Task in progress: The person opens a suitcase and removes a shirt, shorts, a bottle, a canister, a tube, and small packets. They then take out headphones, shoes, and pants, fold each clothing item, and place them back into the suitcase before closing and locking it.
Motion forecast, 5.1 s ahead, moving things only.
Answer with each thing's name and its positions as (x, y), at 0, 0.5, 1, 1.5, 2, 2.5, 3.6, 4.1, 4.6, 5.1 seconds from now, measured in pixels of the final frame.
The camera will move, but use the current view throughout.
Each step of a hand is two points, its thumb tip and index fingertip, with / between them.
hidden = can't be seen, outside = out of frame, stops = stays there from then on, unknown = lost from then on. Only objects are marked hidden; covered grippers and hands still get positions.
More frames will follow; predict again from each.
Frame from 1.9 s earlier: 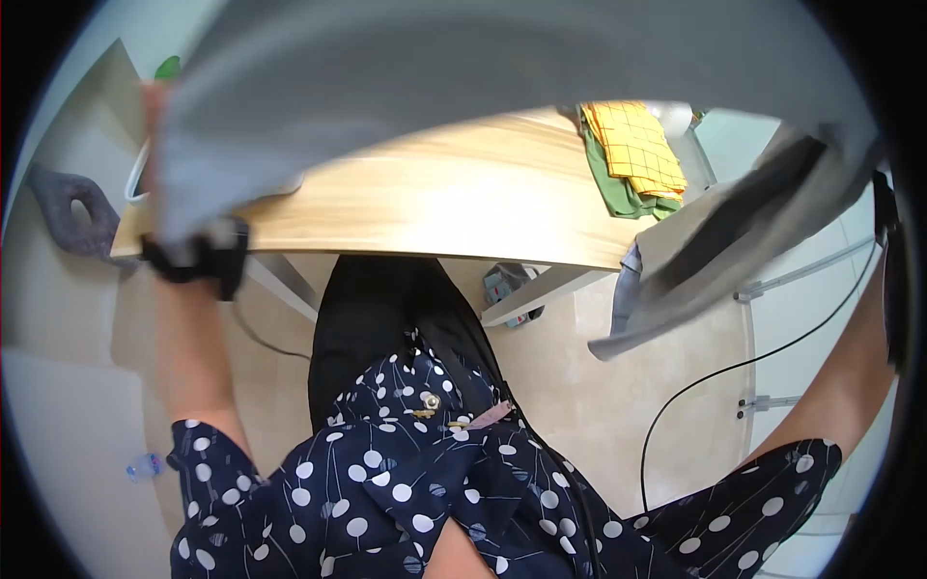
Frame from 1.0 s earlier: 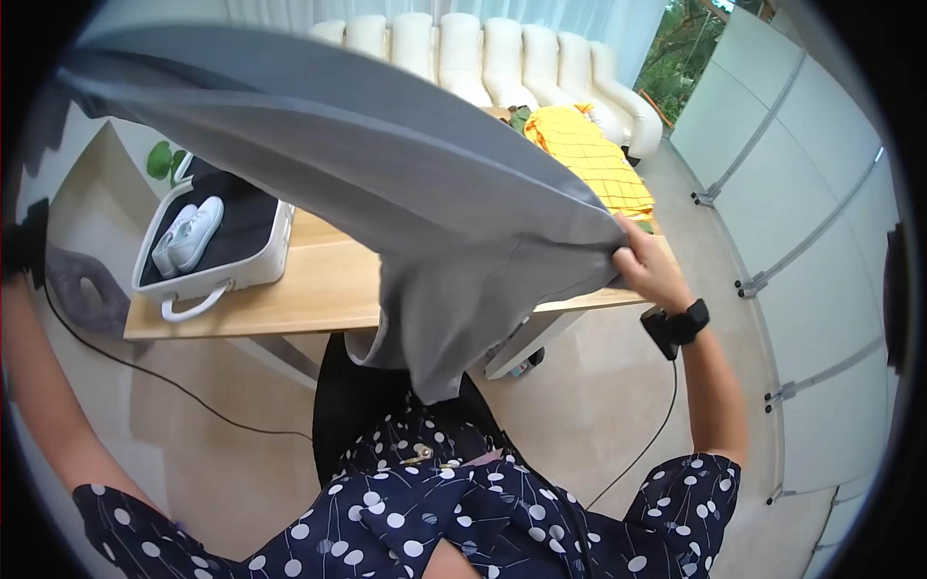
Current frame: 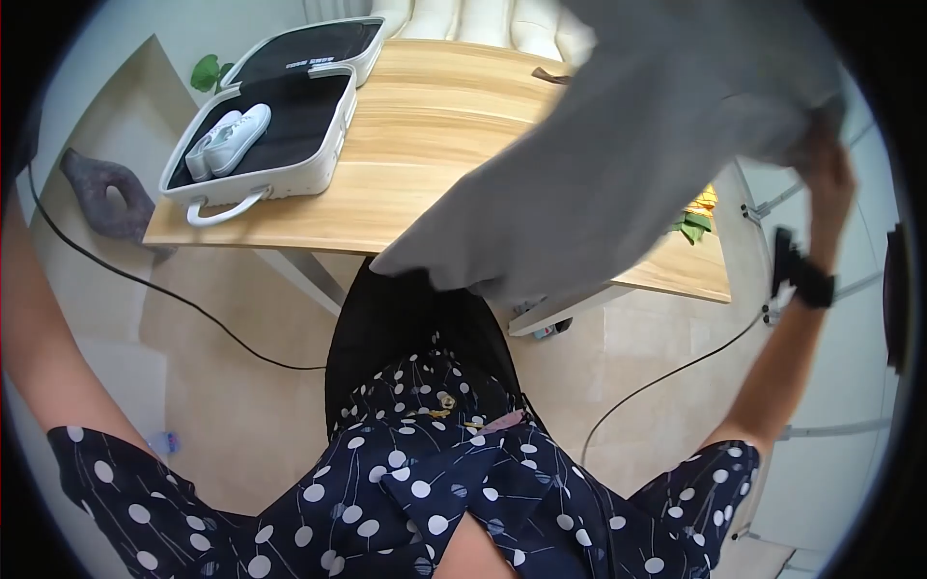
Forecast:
light gray pants: (637, 130) (831, 228) (858, 338) hidden (545, 205) (530, 41) outside (529, 188) (531, 192) (523, 160)

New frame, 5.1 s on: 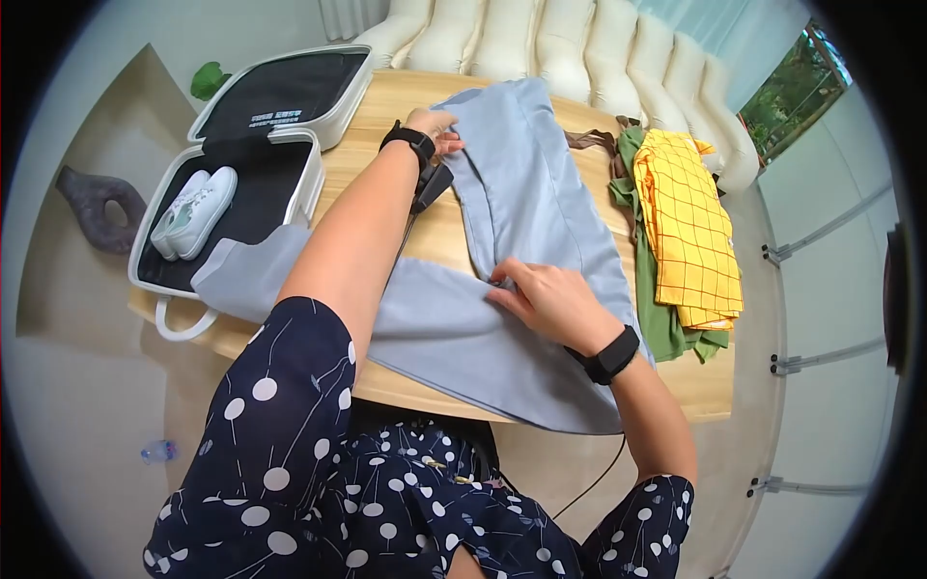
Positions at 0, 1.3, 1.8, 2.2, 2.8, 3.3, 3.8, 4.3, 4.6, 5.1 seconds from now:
light gray pants: (514, 246) (514, 242) (519, 277) (519, 277) (519, 277) (519, 277) (516, 300) (506, 299) (510, 301) (515, 231)
left hand: (459, 121)/(452, 124) (435, 117)/(415, 101) (500, 206)/(482, 146) unknown
right hand: (494, 297)/(508, 282) (523, 283)/(513, 260) (531, 309)/(533, 251) (548, 323)/(572, 251) (555, 351)/(563, 283) (545, 440)/(540, 368) (568, 423)/(559, 381) (579, 419)/(558, 390) (579, 420)/(560, 391) (612, 389)/(607, 393)

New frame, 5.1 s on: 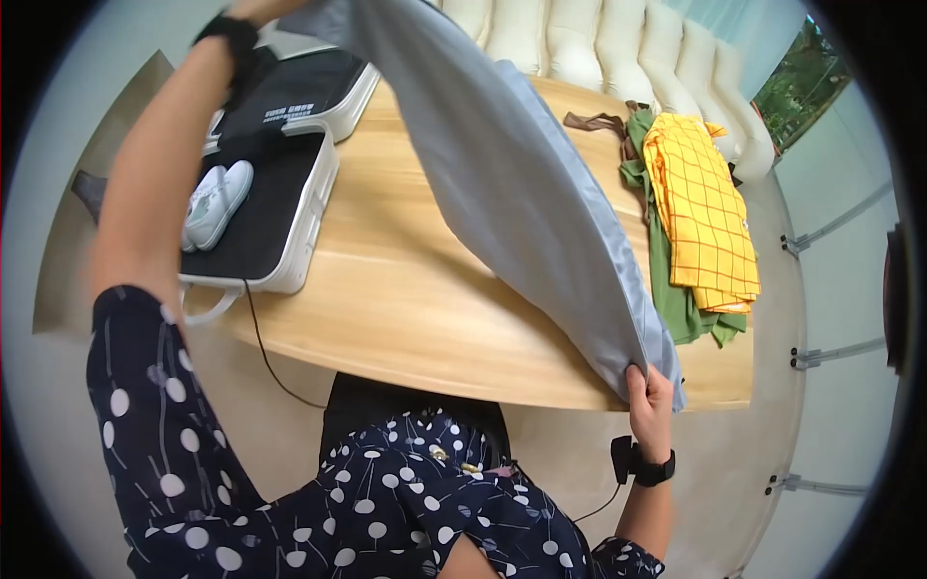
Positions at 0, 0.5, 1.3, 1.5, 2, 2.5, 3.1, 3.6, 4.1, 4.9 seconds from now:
light gray pants: (529, 217) (545, 222) (566, 226) (566, 223) (574, 227) (583, 227) (558, 233) (548, 241) stops
left hand: outside (435, 89)/(428, 64) (490, 215)/(489, 219) (492, 204)/(490, 200) (501, 200)/(506, 202) (542, 240)/(513, 244) (479, 194)/(490, 210) (450, 113)/(461, 119) (443, 91)/(456, 92) (451, 93)/(430, 68)
right hand: (629, 370)/(625, 375) (634, 344)/(635, 363) (653, 336)/(642, 328) (653, 335)/(648, 325) (648, 334)/(637, 331) (652, 340)/(642, 344) (630, 359)/(627, 369) (629, 359)/(630, 377) (626, 360)/(628, 366) (625, 363)/(633, 362)

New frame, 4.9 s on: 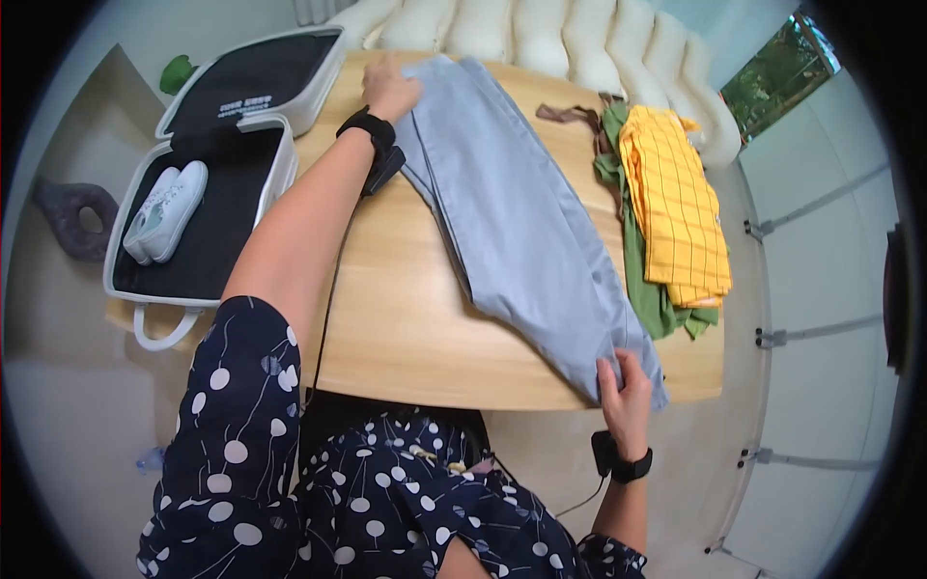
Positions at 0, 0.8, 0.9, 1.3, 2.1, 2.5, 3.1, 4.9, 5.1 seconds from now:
light gray pants: (521, 232) (540, 262) (541, 272) (537, 352) (498, 315) (468, 248) (476, 264) hidden (444, 311)
left hand: (421, 80)/(399, 53) (519, 376)/(562, 302) (512, 385)/(561, 314) (547, 380)/(570, 313) (477, 320)/(508, 324) (378, 245)/(452, 261) (410, 330)/(410, 289) unknown
right hand: (603, 362)/(610, 359) (654, 413)/(652, 394) (668, 427)/(662, 399) (671, 501)/(666, 452) (790, 238)/(725, 173) (543, 187)/(553, 185) (569, 336)/(582, 341) unknown

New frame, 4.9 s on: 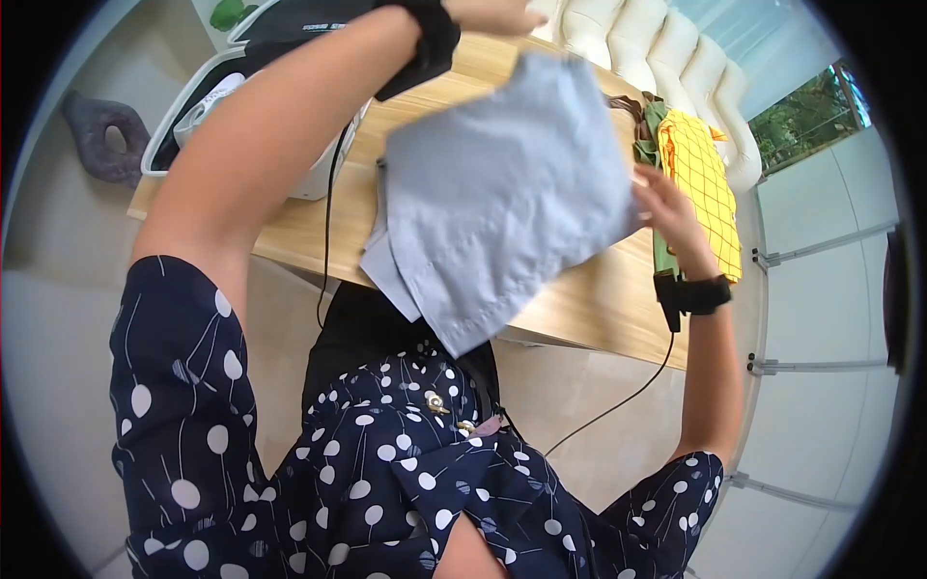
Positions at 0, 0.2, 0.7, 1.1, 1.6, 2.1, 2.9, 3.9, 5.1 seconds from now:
light gray pants: hidden (500, 225) (503, 213) (491, 220) (523, 188) (728, 73) (508, 227) (610, 215) (575, 193)

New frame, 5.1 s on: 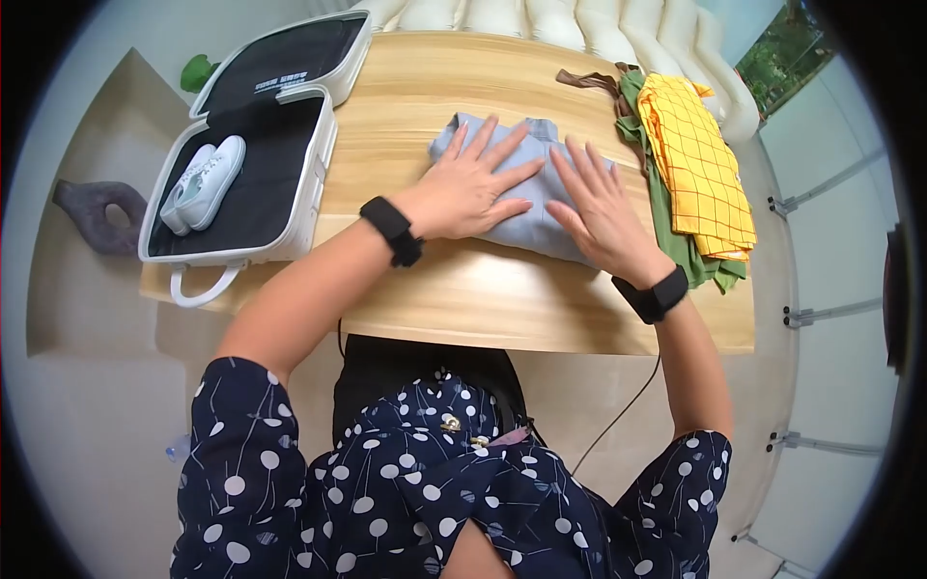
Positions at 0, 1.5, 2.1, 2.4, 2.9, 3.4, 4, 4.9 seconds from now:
light gray pants: (533, 188) (376, 111) (229, 190) (229, 190) (241, 194) (235, 199) (238, 192) (270, 107)
left hand: (516, 201)/(532, 155) (324, 138)/(323, 112) (196, 258)/(193, 251) (224, 245)/(234, 226) (215, 215)/(217, 226) (225, 209)/(228, 222) (228, 204)/(219, 188) (447, 103)/(458, 96)
right hand: (557, 211)/(562, 158) (497, 101)/(493, 100) (288, 95)/(288, 75) (268, 152)/(258, 126) (293, 136)/(300, 114) (282, 182)/(281, 148) (289, 199)/(288, 162) (621, 111)/(641, 101)

